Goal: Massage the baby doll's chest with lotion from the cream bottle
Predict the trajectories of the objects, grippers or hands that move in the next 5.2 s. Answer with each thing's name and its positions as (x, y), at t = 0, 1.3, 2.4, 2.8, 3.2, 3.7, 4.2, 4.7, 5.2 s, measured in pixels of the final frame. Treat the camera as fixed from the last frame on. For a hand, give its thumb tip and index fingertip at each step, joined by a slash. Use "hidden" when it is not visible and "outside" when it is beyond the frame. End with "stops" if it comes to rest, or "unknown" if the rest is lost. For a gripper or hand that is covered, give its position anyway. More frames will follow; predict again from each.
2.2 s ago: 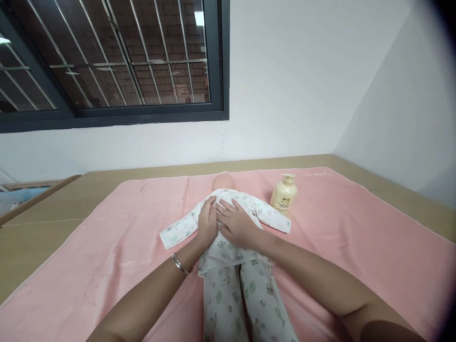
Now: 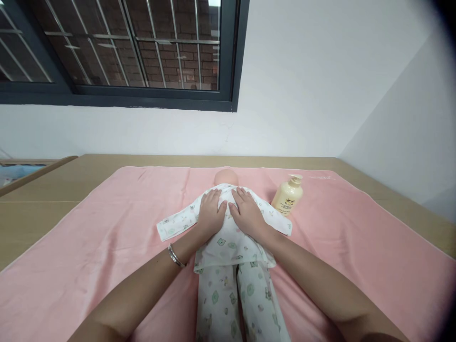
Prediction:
right hand: (231, 203)/(232, 191) (228, 203)/(230, 190) (228, 209)/(229, 194) (230, 203)/(226, 193) (230, 206)/(227, 194) (231, 205)/(227, 194) (229, 205)/(227, 194) (231, 202)/(230, 190) (225, 211)/(223, 197)

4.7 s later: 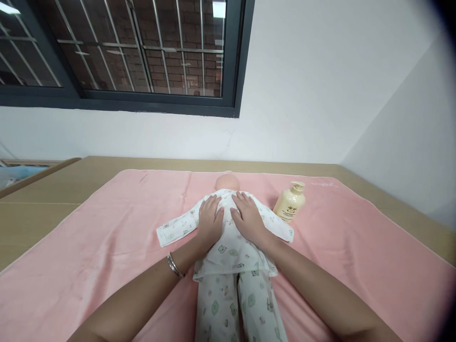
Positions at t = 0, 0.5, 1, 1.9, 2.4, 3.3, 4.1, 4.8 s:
left hand: (221, 208)/(222, 198) (218, 208)/(219, 199) (218, 209)/(218, 198) (218, 207)/(220, 197) (271, 174)/(279, 177) (244, 195)/(258, 202) (261, 232)/(297, 236) (233, 202)/(253, 208)
right hand: (233, 209)/(231, 196) (227, 218)/(224, 203) (227, 217)/(225, 201) (270, 223)/(258, 198) (302, 190)/(302, 175) (280, 190)/(280, 178) (255, 270)/(272, 207) outside/(207, 274)

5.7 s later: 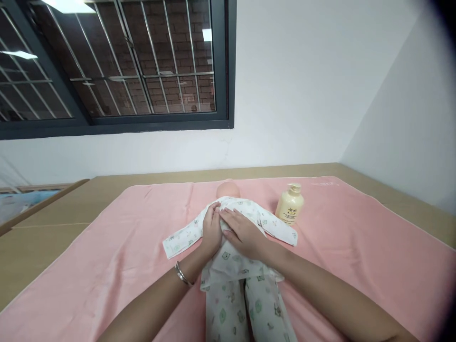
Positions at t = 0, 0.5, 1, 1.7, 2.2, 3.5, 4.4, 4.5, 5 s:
left hand: (220, 208)/(221, 202) (221, 212)/(225, 207) (220, 213)/(224, 207) (222, 214)/(224, 208) (230, 217)/(230, 208) (229, 212)/(228, 205) stops
right hand: (226, 230)/(219, 211) (232, 220)/(232, 207) (233, 219)/(235, 205) (234, 220)/(241, 206) (237, 211)/(240, 200) (236, 217)/(236, 205) (235, 214)/(236, 201) unknown

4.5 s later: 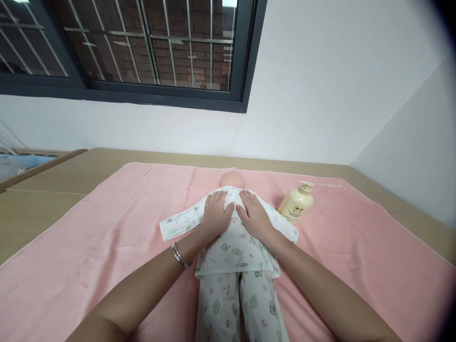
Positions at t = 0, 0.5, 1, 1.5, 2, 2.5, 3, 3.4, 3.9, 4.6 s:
left hand: (231, 202)/(229, 193) (231, 202)/(228, 193) (231, 208)/(229, 197) (229, 203)/(229, 194) (228, 203)/(230, 195) (229, 204)/(230, 195) (228, 203)/(230, 195) (228, 203)/(230, 195) (231, 206)/(233, 203) (228, 205)/(227, 192)

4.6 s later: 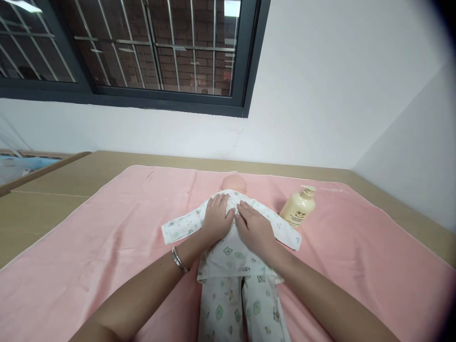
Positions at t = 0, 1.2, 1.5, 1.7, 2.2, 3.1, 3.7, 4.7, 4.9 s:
left hand: (230, 208)/(228, 196) (231, 209)/(232, 199) (233, 211)/(236, 205) (233, 210)/(234, 204) (230, 210)/(230, 198) (229, 209)/(229, 197) (227, 211)/(226, 196) (227, 212)/(231, 203) (227, 211)/(231, 203)

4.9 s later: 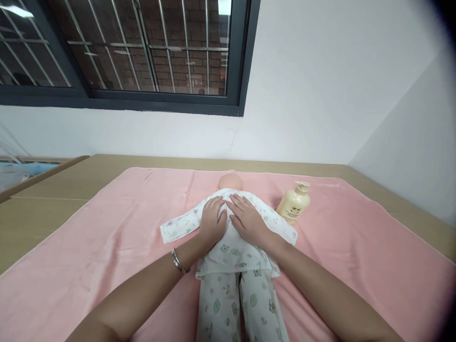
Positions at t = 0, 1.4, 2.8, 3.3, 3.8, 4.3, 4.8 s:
left hand: (223, 210)/(227, 202) (278, 175)/(290, 178) unknown
right hand: (231, 216)/(225, 202) (293, 184)/(294, 188) (216, 307)/(221, 229) (224, 276)/(231, 218) (228, 254)/(217, 212) (221, 223)/(217, 205) (226, 217)/(218, 203)

